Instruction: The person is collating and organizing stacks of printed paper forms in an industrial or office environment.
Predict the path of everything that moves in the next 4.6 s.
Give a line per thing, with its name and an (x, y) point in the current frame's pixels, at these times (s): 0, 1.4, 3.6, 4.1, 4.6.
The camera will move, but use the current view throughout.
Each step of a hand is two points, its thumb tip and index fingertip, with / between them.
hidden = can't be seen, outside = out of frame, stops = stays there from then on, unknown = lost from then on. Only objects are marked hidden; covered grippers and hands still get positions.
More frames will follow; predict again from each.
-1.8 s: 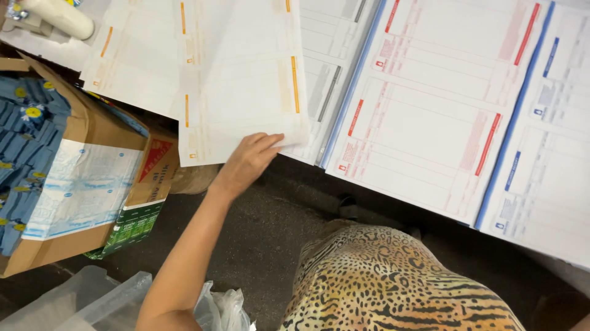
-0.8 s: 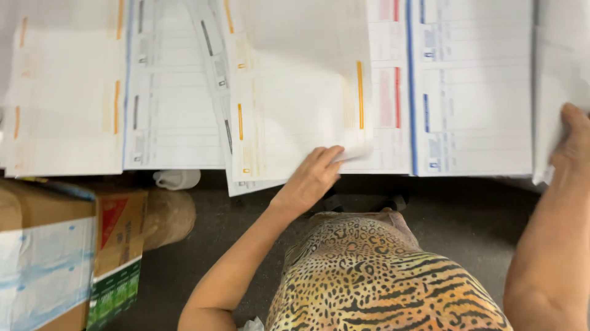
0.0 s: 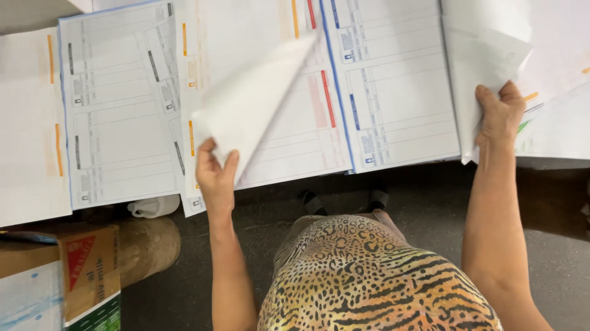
set of printed forms with orange-marked top sheet: (244, 92) (374, 92) (383, 39) (388, 19) (409, 34)
set of white printed forms: (489, 55) outside hidden hidden hidden
left hand: (244, 148)/(229, 137) (431, 171)/(447, 161) (284, 31)/outside (274, 71)/(221, 29) (278, 78)/(241, 44)
right hand: (479, 88)/(489, 74) outside unknown

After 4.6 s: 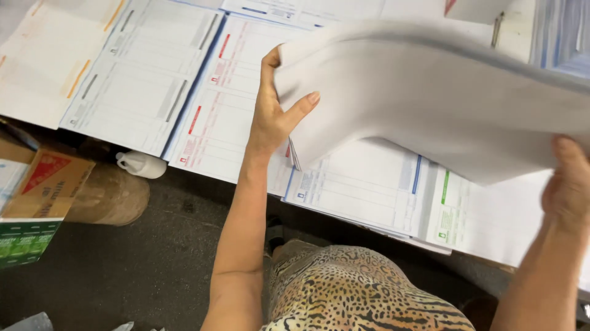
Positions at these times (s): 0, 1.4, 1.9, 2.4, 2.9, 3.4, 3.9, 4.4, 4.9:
set of printed forms with orange-marked top sheet: (429, 97) outside outside hidden hidden hidden hidden hidden hidden
set of printed forms with orange-marked top sheet: (51, 51) (51, 51) (51, 51) (51, 51) (51, 51) (51, 51) (51, 51) (57, 69) (77, 75)
left hand: (318, 90)/(301, 55) (360, 169)/(366, 154) (364, 171)/(367, 162) (354, 160)/(363, 150) (181, 141)/(184, 128) (68, 132)/(67, 110) (80, 132)/(85, 129) (55, 129)/(54, 125) (128, 128)/(129, 125)

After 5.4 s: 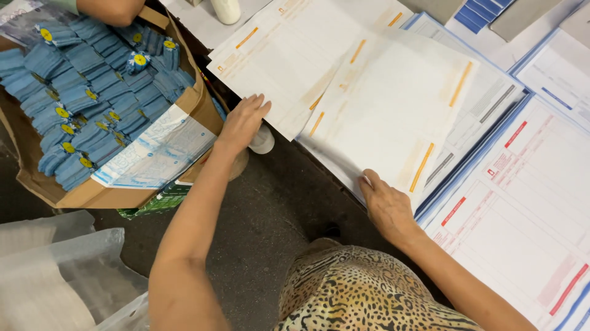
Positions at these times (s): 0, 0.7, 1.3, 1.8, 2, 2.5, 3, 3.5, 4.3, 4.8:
set of printed forms with orange-marked top sheet: (392, 110) (423, 109) (496, 106) (570, 225) (554, 242) (573, 262) outside outside outside outside
set of printed forms with orange-marked top sheet: (290, 51) (306, 53) (333, 56) (407, 132) (394, 120) (381, 116) (461, 171) (500, 247) (485, 214) outside
left hand: (256, 113)/(268, 99) (257, 113)/(257, 109) (295, 122)/(315, 108) (354, 206)/(363, 202) (344, 197)/(338, 191) (327, 175)/(318, 169) (409, 244)/(436, 247) (442, 313)/(448, 305) (432, 260)/(428, 233) outside
right hand: (370, 196)/(359, 179) (366, 191)/(374, 191) (519, 182)/(531, 136) (472, 312)/(478, 294) (446, 315)/(462, 305) (452, 314)/(461, 315) outside outside outside outside

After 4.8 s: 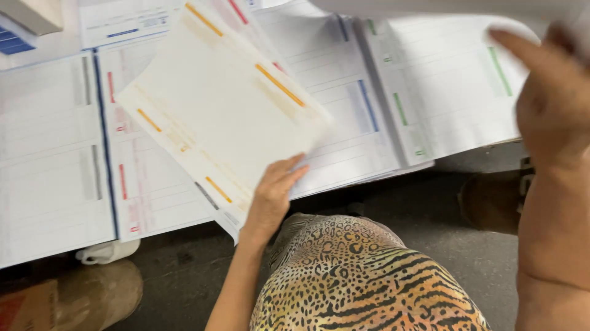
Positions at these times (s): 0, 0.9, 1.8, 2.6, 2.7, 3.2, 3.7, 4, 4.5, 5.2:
set of printed forms with orange-marked top sheet: (470, 7) (446, 45) (433, 44) (433, 26) (434, 26) outside (419, 24) (392, 69) outside (422, 20)
set of printed forms with orange-marked top sheet: (226, 115) (281, 87) (297, 78) (354, 92) (357, 95) hidden hidden hidden hidden hidden
left hand: (289, 179)/(303, 165) (324, 164)/(313, 166) (341, 138)/(340, 116) (438, 144)/(421, 139) (437, 138)/(425, 134) (447, 56)/(446, 45) (257, 74)/(236, 69) (293, 82)/(281, 71) (296, 67)/(257, 41) (285, 86)/(224, 57)
right hand: (454, 76)/(448, 86) (467, 142)/(465, 130) (494, 80)/(491, 60) (472, 89)/(450, 89) (472, 83)/(450, 85) (460, 41)/(452, 41) outside (477, 43)/(481, 22) outside (505, 34)/(520, 9)

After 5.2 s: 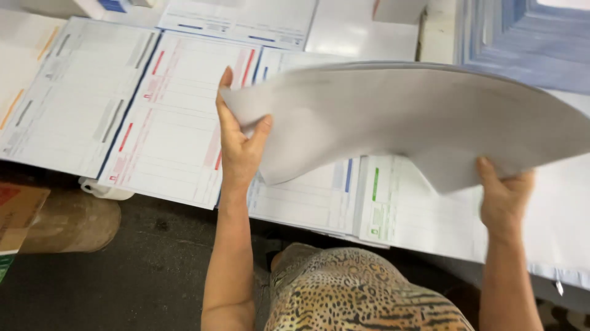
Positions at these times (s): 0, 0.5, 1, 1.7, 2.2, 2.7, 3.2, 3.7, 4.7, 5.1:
set of printed forms with orange-marked top sheet: (406, 115) (472, 167) (546, 164) hidden hidden hidden hidden hidden hidden hidden
set of printed forms with orange-marked top sheet: (20, 64) (20, 64) (20, 64) (20, 64) (20, 64) (13, 69) (8, 72) (56, 59) (106, 68) (114, 12)
set of printed forms with orange-marked top sheet: hidden hidden hidden hidden hidden hidden hidden outside (29, 64) (8, 53)
left hand: (269, 113)/(227, 71) (307, 156)/(311, 142) (310, 167)/(314, 158) (153, 140)/(154, 120) (46, 149)/(39, 124) (43, 135)/(42, 124) (15, 118)/(15, 115) (113, 138)/(112, 133) (44, 135)/(41, 132) (36, 104)/outside
right hand: (486, 160)/(506, 146) (540, 231)/(562, 220) (561, 240)/outside (322, 134)/(316, 123) (224, 142)/(220, 135) (219, 139)/(220, 133) (205, 132)/(205, 127) (138, 139)/(103, 112) (149, 136)/(162, 137) (140, 37)/(105, 21)

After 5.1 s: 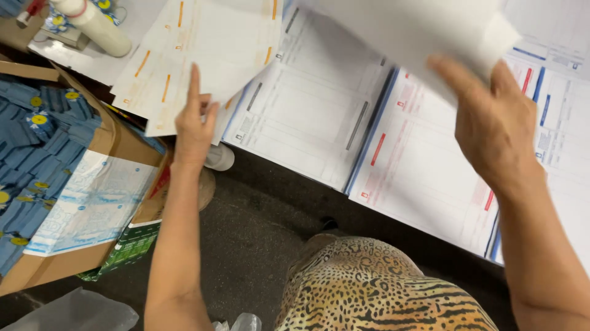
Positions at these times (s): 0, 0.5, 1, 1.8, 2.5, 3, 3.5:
set of printed forms with orange-marked top sheet: (415, 32) (447, 119) (460, 126) (471, 134) (482, 147) outside outside
set of printed forms with orange-marked top sheet: (217, 46) (224, 53) (218, 45) (275, 88) (267, 86) (379, 133) (443, 167)
left hand: (214, 105)/(189, 66) (233, 135)/(234, 127) (209, 117)/(224, 112) (295, 168)/(300, 161) (278, 143)/(270, 145) (369, 198)/(399, 191) (408, 249)/(413, 241)
right hand: (464, 83)/(439, 57) (432, 226)/(435, 211) (428, 227)/(435, 216) (423, 238)/(430, 219) (471, 213)/(496, 181) outside (537, 305)/(541, 294)

